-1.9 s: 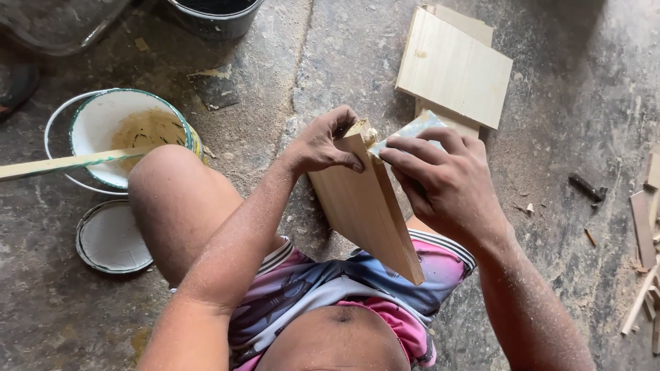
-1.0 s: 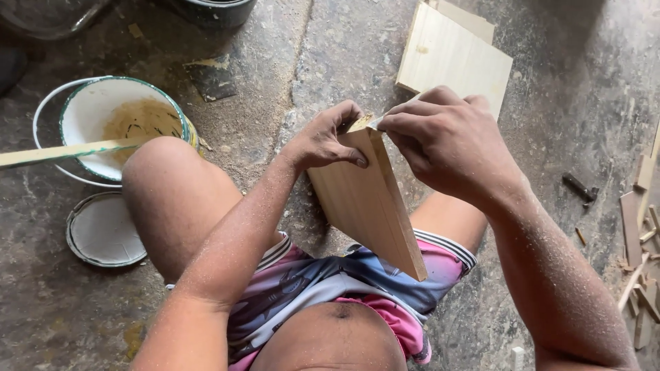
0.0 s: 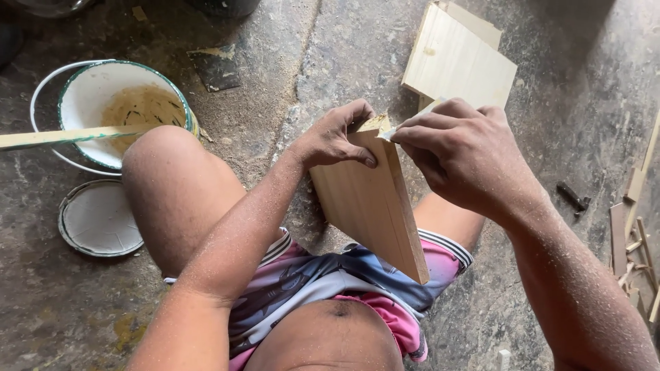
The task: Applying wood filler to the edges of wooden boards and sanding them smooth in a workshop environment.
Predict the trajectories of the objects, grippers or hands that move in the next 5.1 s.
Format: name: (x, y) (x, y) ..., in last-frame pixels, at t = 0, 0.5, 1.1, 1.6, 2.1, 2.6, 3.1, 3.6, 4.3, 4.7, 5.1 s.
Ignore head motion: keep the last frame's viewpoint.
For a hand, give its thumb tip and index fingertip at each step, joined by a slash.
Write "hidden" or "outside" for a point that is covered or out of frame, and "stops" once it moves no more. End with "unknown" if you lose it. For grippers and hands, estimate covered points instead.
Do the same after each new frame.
flat metal putty scraper: (412, 118) (408, 125) (421, 169) (425, 155) (422, 128) (437, 169) (404, 196) (432, 205) (430, 189) (437, 230) (419, 240)
right hand: (405, 146)/(396, 138) (398, 155)/(391, 146) (433, 178)/(415, 158) (406, 185)/(399, 167) (404, 163)/(395, 149) (407, 214)/(392, 191) (425, 221)/(407, 202) (414, 235)/(408, 218) (402, 226)/(394, 207) (411, 270)/(403, 245) (436, 271)/(418, 252)

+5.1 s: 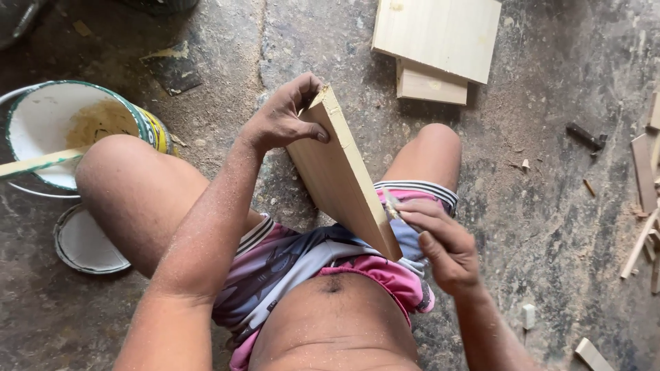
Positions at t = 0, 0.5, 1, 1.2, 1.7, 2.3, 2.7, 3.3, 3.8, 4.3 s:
light wooden board: (340, 175) (339, 173) (344, 171) (342, 168) (339, 174) (345, 177) (366, 154) (400, 125) (407, 105) (407, 105)
flat metal putty scraper: (397, 208) (413, 208) (433, 181) (424, 181) (437, 231) (499, 233) (582, 147) (542, 166) (444, 97) (30, 25)
left hand: (332, 142)/(321, 106) (328, 140)/(321, 101) (332, 138)/(325, 101) (331, 138)/(325, 100) (330, 141)/(323, 105) (323, 136)/(327, 100) (346, 122)/(357, 95) (388, 78)/(371, 79) (426, 133)/(415, 103) (77, 111)/(109, 91)
right hand: (419, 237)/(398, 220) (396, 247)/(391, 230) (401, 228)/(394, 204) (394, 230)/(384, 206) (417, 277)/(403, 252) (496, 280)/(484, 255) (607, 156)/(608, 137) (581, 166)/(558, 154) (481, 93)/(458, 73) (285, 57)/(244, 9)

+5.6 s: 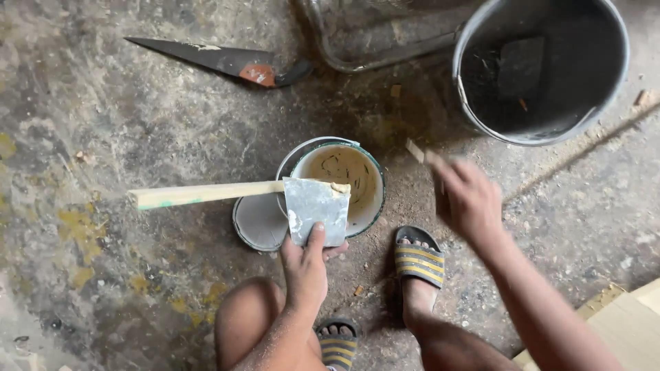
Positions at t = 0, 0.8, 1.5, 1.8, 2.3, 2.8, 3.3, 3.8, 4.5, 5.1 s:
flat metal putty scraper: (317, 210) (296, 222) (313, 252) (305, 222) (354, 218) (447, 173) (435, 144) (417, 140) stops
flat metal putty scraper: (425, 165) (356, 209) (334, 183) (379, 176) (445, 225) (421, 169) (434, 148) (424, 137) (336, 218) (325, 215)
long wooden stirring stick: (222, 192) (222, 192) (222, 192) (222, 192) (222, 192) (222, 192) (210, 226) (290, 278) (305, 267) (297, 267)
left hand: (319, 229)/(313, 212) (300, 242)/(302, 224) (307, 262)/(307, 252) (304, 228)/(305, 227) (346, 241)/(352, 232) (303, 232)/(301, 211) (254, 209)/(255, 204) (277, 338)/(274, 305) (305, 350)/(299, 314) (297, 358)/(294, 321)
right hand: (434, 170)/(423, 154) (366, 237)/(343, 223) (338, 182)/(334, 174) (365, 166)/(381, 155) (452, 220)/(439, 200) (452, 168)/(448, 165) (423, 155)/(467, 138) (412, 149)/(447, 128) (342, 239)/(325, 210) (332, 228)/(313, 201)

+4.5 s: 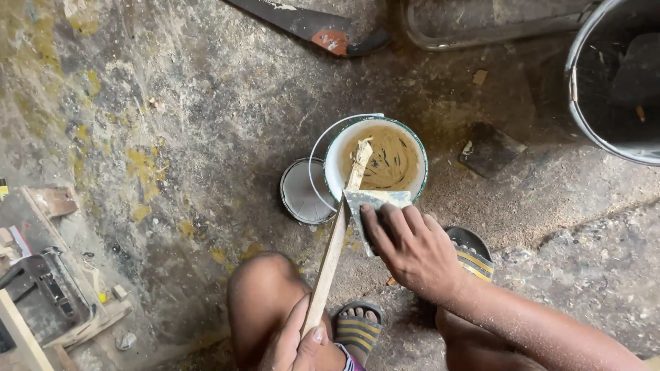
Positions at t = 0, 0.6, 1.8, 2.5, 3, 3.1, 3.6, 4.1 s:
flat metal putty scraper: (375, 209) (365, 203) (358, 187) (366, 193) (387, 154) (381, 161) (363, 215) (364, 150)
long wooden stirring stick: (333, 253) (325, 249) (321, 262) (327, 263) (321, 252) (324, 253) (325, 255) (332, 259)
left hand: (316, 332)/(317, 295) (306, 337)/(311, 300) (306, 343)/(309, 307) (305, 342)/(312, 306) (292, 340)/(308, 306) (292, 339)/(303, 305) (307, 336)/(303, 296) (299, 353)/(300, 314)
right hand: (378, 235)/(367, 201) (370, 221)/(356, 189) (360, 211)/(348, 183) (367, 209)/(353, 180) (392, 162)/(392, 152) (399, 160)/(406, 160) (360, 238)/(339, 211) (373, 179)/(359, 147)

